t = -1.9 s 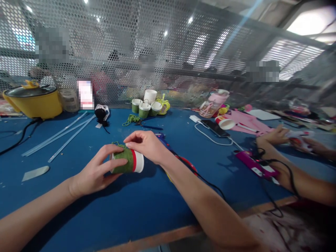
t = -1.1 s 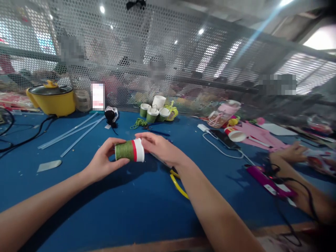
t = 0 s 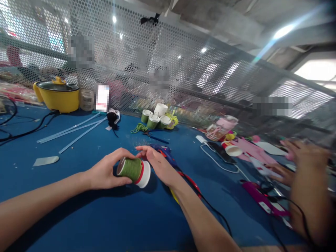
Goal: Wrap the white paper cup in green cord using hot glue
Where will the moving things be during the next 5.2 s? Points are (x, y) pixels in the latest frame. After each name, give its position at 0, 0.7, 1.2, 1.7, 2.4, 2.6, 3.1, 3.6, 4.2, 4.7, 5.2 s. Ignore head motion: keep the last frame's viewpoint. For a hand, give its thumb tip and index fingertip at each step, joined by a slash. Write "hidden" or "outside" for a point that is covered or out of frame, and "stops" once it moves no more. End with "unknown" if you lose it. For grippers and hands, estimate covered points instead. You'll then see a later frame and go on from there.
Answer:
white paper cup with red band and green wrapping: (134, 171) (137, 182) (139, 187) (139, 193) (135, 169) (134, 161) (133, 161) (132, 160) (131, 159) (129, 160) (129, 162)
green cord: (136, 160) (136, 156) (137, 148) (134, 127) (131, 144) stops
blue hot glue gun: (164, 152) (164, 152) (164, 152) (164, 152) (164, 152) (161, 149) (162, 151) (172, 146) (168, 151) (166, 161) (163, 162)
left hand: (130, 179)/(135, 160) (132, 191)/(140, 167) (131, 196)/(142, 169) (133, 201)/(141, 177) (131, 176)/(134, 158) (130, 169)/(131, 152) (130, 168)/(130, 151) (129, 166)/(129, 151) (129, 163)/(127, 149) (128, 164)/(127, 150) (128, 166)/(127, 151)
right hand: (146, 150)/(135, 150) (156, 138)/(134, 151) (162, 134)/(141, 141) (132, 110)/(128, 122) (148, 127)/(151, 132) (160, 148)/(165, 152) (166, 158)/(166, 158) (166, 152)/(167, 157) (159, 159)/(160, 161) (157, 167)/(167, 179) (156, 168)/(163, 180)

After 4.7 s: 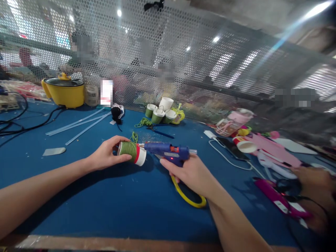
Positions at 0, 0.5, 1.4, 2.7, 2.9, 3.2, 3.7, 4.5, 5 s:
blue hot glue gun: (169, 153) (167, 154) (167, 155) (165, 159) (166, 158) (167, 154) (167, 154) (167, 154) (169, 159)
left hand: (131, 156)/(130, 143) (131, 158)/(131, 144) (130, 156)/(130, 144) (130, 156)/(130, 144) (130, 157)/(130, 144) (130, 160)/(132, 146) stops
right hand: (160, 159)/(170, 171) (159, 160)/(166, 172) (159, 162)/(165, 172) (160, 165)/(160, 169) (160, 164)/(161, 169) (160, 161)/(157, 161) (160, 161)/(159, 164) (161, 161)/(160, 165) (160, 165)/(159, 168)

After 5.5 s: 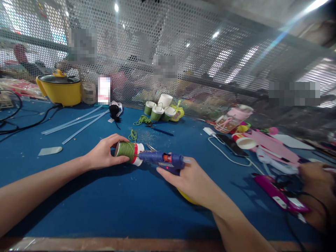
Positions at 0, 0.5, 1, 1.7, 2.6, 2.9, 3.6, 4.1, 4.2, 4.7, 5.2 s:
white paper cup with red band and green wrapping: (130, 153) (131, 155) (132, 158) (133, 158) (131, 155) (131, 154) (132, 154) (132, 154) (134, 156) (137, 164) (138, 166)
blue hot glue gun: (165, 160) (167, 154) (167, 151) (168, 152) (171, 154) (176, 138) (172, 142) stops
left hand: (128, 157)/(129, 143) (128, 160)/(130, 145) (127, 164)/(133, 148) (126, 164)/(133, 150) (127, 162)/(132, 147) (127, 161)/(131, 146) (129, 161)/(132, 146) (130, 162)/(130, 140) (131, 163)/(130, 143) (132, 171)/(133, 153) (132, 175)/(134, 156)
right hand: (158, 166)/(157, 168) (160, 161)/(156, 159) (160, 158)/(160, 162) (161, 160)/(160, 163) (162, 162)/(166, 170) (168, 144)/(172, 149) (143, 141)/(144, 142) (138, 144)/(139, 146) (140, 143)/(140, 142) (142, 144)/(143, 140) (140, 148)/(140, 144)

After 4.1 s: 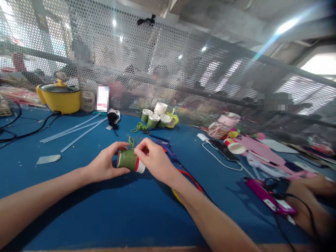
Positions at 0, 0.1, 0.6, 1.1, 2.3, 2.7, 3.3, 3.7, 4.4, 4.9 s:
white paper cup with red band and green wrapping: (131, 161) (132, 163) (136, 171) (136, 172) (137, 171) (133, 159) (129, 159) (130, 157) (135, 173) (133, 164)
left hand: (128, 169)/(129, 147) (129, 169)/(128, 149) (131, 178)/(131, 159) (130, 182)/(133, 163) (130, 180)/(136, 168) (128, 170)/(129, 152) (132, 166)/(129, 148) (129, 159)/(129, 149) (130, 181)/(138, 163) (129, 173)/(133, 155)
right hand: (136, 150)/(138, 153) (138, 150)/(138, 149) (140, 151)/(141, 147) (138, 154)/(138, 151) (137, 155)/(137, 151) (142, 151)/(138, 147) (137, 149)/(137, 153) (135, 158)/(138, 149) (150, 136)/(139, 146) (167, 153)/(165, 151)

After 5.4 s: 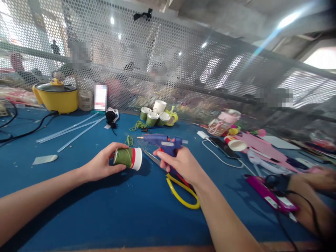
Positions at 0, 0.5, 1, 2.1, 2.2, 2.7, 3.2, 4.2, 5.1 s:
blue hot glue gun: (165, 143) (158, 153) (159, 158) (159, 153) (159, 153) (160, 153) (160, 153) (161, 158) (160, 160)
right hand: (157, 152)/(158, 156) (153, 162)/(158, 168) (153, 165)/(159, 173) (155, 162)/(161, 171) (156, 162)/(161, 171) (156, 162)/(163, 172) (156, 162)/(163, 173) (156, 167)/(163, 175) (156, 168)/(159, 175)

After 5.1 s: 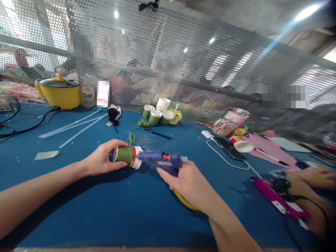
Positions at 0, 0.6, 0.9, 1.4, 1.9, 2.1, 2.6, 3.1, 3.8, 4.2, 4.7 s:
white paper cup with red band and green wrapping: (128, 156) (130, 161) (131, 161) (131, 159) (134, 163) (135, 167) (136, 169) (135, 165) (137, 173) stops
blue hot glue gun: (164, 160) (161, 153) (161, 150) (170, 139) (170, 143) stops
left hand: (125, 162)/(128, 147) (125, 168)/(131, 152) (125, 168)/(132, 153) (127, 166)/(133, 150) (126, 170)/(137, 159) (126, 172)/(138, 163) (127, 174)/(141, 164) (131, 172)/(132, 154) (130, 182)/(135, 159) (130, 184)/(136, 160) (130, 186)/(136, 161)
right hand: (159, 168)/(161, 175) (158, 162)/(165, 172) (155, 160)/(159, 165) (168, 140)/(169, 148) (145, 140)/(143, 149) (128, 151)/(129, 153) (132, 152)/(135, 155) (146, 136)/(147, 136) (142, 141)/(142, 141) (139, 146)/(139, 146) (137, 151)/(137, 150)

